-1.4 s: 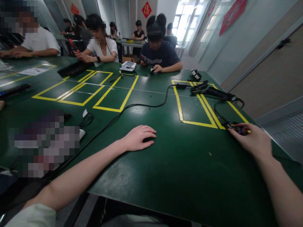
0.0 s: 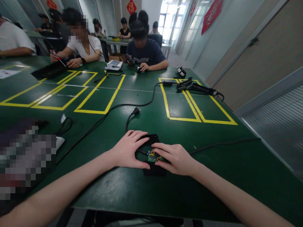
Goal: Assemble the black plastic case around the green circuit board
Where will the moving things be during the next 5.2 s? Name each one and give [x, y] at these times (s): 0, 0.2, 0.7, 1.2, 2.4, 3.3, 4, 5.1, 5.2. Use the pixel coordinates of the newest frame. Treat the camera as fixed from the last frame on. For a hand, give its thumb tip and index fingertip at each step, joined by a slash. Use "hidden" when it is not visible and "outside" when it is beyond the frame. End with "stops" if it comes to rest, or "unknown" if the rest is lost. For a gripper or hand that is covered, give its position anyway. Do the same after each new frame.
green circuit board with power cord: [155, 156] [153, 152] [149, 147] [149, 144] [148, 138] [149, 145] stops
black plastic case base: [154, 171] [149, 148] stops
black plastic case lid: [151, 139] [151, 138] [150, 134] [150, 134] [150, 134] [150, 134] [150, 134] [150, 131] [150, 131]
left hand: [149, 170]/[151, 141] [151, 167]/[152, 143] [142, 146]/[143, 146] [143, 145]/[144, 144] [140, 137]/[140, 136] [138, 143]/[137, 145] [137, 142]/[137, 144] [140, 137]/[144, 131] [140, 137]/[144, 130]
right hand: [155, 162]/[152, 152] [152, 159]/[150, 146] [155, 157]/[146, 145] [153, 148]/[146, 143] [162, 139]/[158, 139] [162, 145]/[159, 144] [161, 145]/[158, 143] [159, 141]/[155, 130] [159, 141]/[154, 130]

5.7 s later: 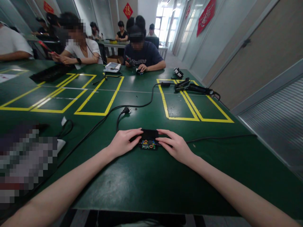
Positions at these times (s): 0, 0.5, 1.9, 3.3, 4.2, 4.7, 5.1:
black plastic case lid: [150, 134] [150, 136] [150, 144] [150, 144] stops
left hand: [139, 137]/[143, 133] [140, 137]/[144, 133] [138, 140]/[144, 137] [144, 142]/[145, 141] [144, 149]/[149, 144] [150, 149]/[151, 142] [151, 150]/[152, 140]
right hand: [160, 142]/[154, 140] [161, 142]/[156, 139] [160, 144]/[156, 142] [157, 146]/[156, 145] [156, 150]/[154, 144] stops

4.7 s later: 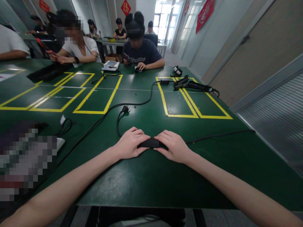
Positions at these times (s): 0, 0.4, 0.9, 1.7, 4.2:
black plastic case base: [151, 146] [151, 147] [152, 148] [187, 114] hidden
black plastic case lid: [151, 143] [151, 143] [152, 145] [189, 110] hidden
left hand: [149, 146]/[151, 140] [151, 147]/[152, 138] [153, 150]/[154, 138] [139, 133]/[145, 119] [143, 141]/[150, 135]
right hand: [154, 148]/[153, 142] [154, 149]/[150, 141] [154, 150]/[152, 143] [189, 115]/[192, 113] unknown

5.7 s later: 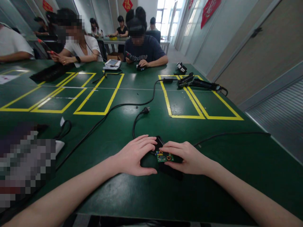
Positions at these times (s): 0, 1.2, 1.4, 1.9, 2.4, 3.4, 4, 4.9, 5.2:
green circuit board with power cord: [165, 156] [149, 149] [152, 147] [152, 142] [151, 138] [151, 133] [150, 135] [150, 133] [150, 131]
black plastic case base: [170, 171] [152, 166] [152, 166] [150, 157] [149, 149] [152, 145] [151, 147] [150, 143] [150, 143]
black plastic case lid: [159, 142] [152, 136] [152, 135] [148, 130] [149, 128] [152, 124] stops
left hand: [159, 174]/[158, 153] [148, 159]/[153, 146] [147, 161]/[154, 144] [145, 150]/[151, 135] [138, 136]/[142, 129] [138, 132]/[139, 134] [141, 142]/[140, 134] [138, 134]/[141, 133] [139, 131]/[139, 131]
right hand: [166, 161]/[158, 153] [152, 150]/[151, 148] [157, 146]/[154, 144] [152, 155]/[151, 140] [155, 142]/[150, 134] [160, 150]/[156, 127] [159, 145]/[156, 125] [161, 138]/[156, 126] [163, 133]/[161, 132]

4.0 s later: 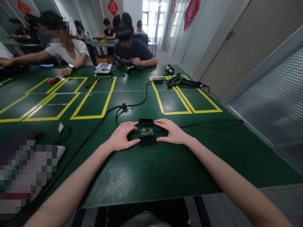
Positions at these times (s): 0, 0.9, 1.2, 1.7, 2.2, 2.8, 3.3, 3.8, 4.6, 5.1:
green circuit board with power cord: [147, 132] [147, 131] [146, 129] [148, 126] [148, 133] stops
black plastic case base: [148, 141] [147, 138] stops
left hand: [139, 140]/[138, 133] [136, 133]/[138, 132] [136, 130]/[136, 130] [136, 128]/[135, 132] [136, 133]/[132, 140] [136, 136]/[137, 137] [138, 133]/[140, 130] [143, 136]/[144, 130] [136, 133]/[139, 134] [137, 133]/[140, 135]
right hand: [155, 141]/[151, 123] [156, 134]/[151, 124] [158, 130]/[156, 129] [161, 125]/[167, 131] [162, 129]/[169, 136] [160, 134]/[162, 137] [159, 132]/[155, 130] [160, 131]/[156, 129] [158, 132]/[153, 132] [159, 134]/[151, 133]

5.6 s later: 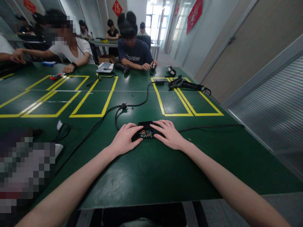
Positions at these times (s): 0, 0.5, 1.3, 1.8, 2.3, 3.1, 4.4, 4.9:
black plastic case lid: [146, 125] [149, 129] [149, 129] [148, 130] [148, 131] [148, 134] stops
left hand: [141, 139]/[145, 127] [143, 143]/[148, 136] [141, 141]/[138, 135] [141, 141]/[138, 135] [142, 141]/[139, 133] [142, 142]/[141, 133] [142, 143]/[145, 137] [144, 142]/[145, 134]
right hand: [154, 134]/[148, 126] [155, 132]/[154, 130] [155, 132]/[150, 126] [154, 132]/[152, 127] [155, 134]/[152, 131] [156, 141]/[150, 137] [155, 144]/[152, 137] [154, 140]/[151, 133]

